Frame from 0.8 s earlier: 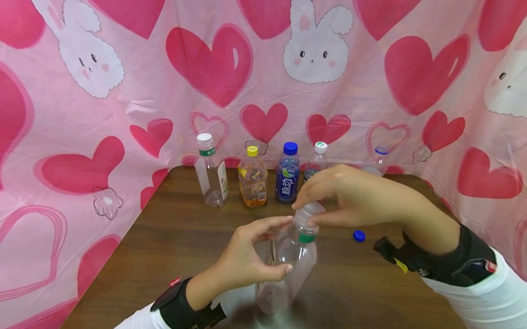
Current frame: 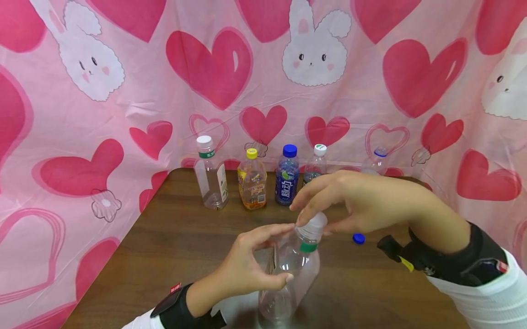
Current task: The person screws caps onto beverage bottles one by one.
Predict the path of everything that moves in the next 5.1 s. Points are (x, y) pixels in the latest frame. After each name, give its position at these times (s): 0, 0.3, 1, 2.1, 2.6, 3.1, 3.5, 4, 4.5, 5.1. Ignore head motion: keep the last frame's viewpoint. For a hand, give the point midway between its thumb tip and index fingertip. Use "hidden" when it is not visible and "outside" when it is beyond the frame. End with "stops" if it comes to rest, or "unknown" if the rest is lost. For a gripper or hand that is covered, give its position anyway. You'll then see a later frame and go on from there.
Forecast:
clear square bottle with green neck band: (291, 274) (289, 272) (290, 267) (292, 280) (295, 276) (305, 260) (296, 227) (326, 201) (342, 187) (344, 181)
white bottle cap: (311, 224) (310, 220) (311, 213) (309, 220) (312, 215) (317, 201) (303, 177) (333, 159) (352, 154) (350, 149)
left hand: (289, 254) (289, 251) (292, 245) (289, 249) (292, 242) (299, 230) (293, 203) (324, 185) (342, 174) (341, 172)
right hand: (307, 235) (300, 226) (299, 216) (307, 224) (309, 219) (325, 214) (328, 273) (313, 297) (309, 301) (306, 303)

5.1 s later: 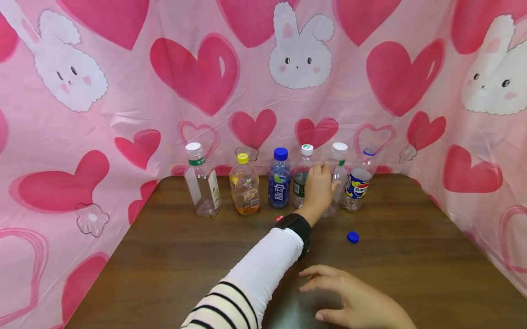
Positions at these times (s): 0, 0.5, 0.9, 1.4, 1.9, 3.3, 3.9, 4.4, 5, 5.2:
Pepsi bottle: (358, 182) (358, 182) (358, 182) (358, 182) (366, 173) (376, 179) (333, 216) (293, 250) (294, 274) (293, 277)
left hand: (332, 172) (329, 170) (346, 170) (379, 180) (373, 172) (365, 169) (316, 197) (283, 229) (285, 258) (285, 259)
right hand: (304, 307) (306, 309) (307, 308) (307, 314) (313, 312) (327, 308) (321, 310) (320, 308) (322, 298) (334, 255)

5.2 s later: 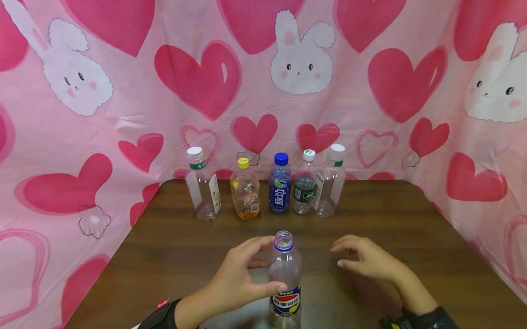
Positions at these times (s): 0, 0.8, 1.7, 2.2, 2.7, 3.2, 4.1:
blue bottle cap: (353, 244) (352, 239) (302, 221) (295, 239) (299, 243) (302, 233) (301, 235)
left hand: (281, 266) (280, 264) (286, 259) (287, 261) (288, 265) (292, 256) (292, 259)
right hand: (332, 261) (347, 246) (299, 227) (293, 247) (296, 251) (291, 238) (291, 244)

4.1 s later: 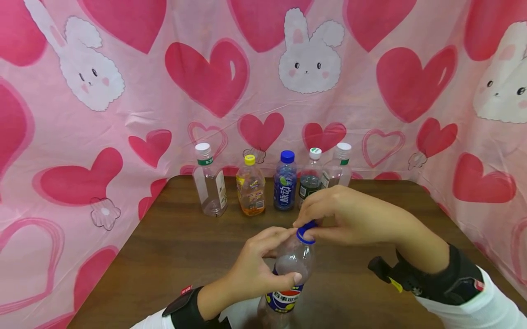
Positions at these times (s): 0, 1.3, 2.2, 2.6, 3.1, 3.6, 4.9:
Pepsi bottle: (289, 277) (288, 278) (289, 280) (289, 279) (289, 279) (289, 278) (280, 261)
blue bottle cap: (307, 230) (306, 232) (307, 235) (308, 235) (309, 234) (309, 234) (302, 217)
left hand: (297, 255) (295, 255) (297, 258) (298, 258) (299, 258) (297, 257) (293, 242)
right hand: (297, 239) (302, 244) (304, 245) (300, 243) (302, 244) (304, 244) (293, 221)

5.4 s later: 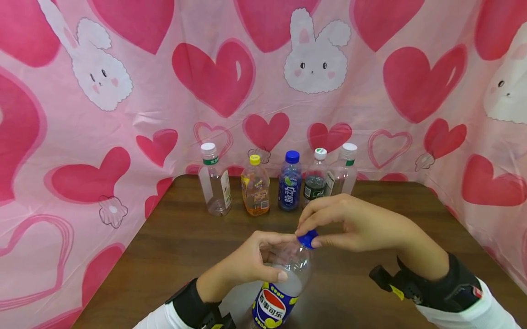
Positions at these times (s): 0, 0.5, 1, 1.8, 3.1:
Pepsi bottle: (282, 287) (291, 273) (287, 263) (316, 252) (372, 197)
blue bottle cap: (307, 238) (308, 226) (307, 221) (330, 205) (383, 165)
left hand: (294, 255) (300, 248) (299, 240) (323, 228) (374, 178)
right hand: (302, 246) (302, 234) (299, 227) (314, 242) (309, 302)

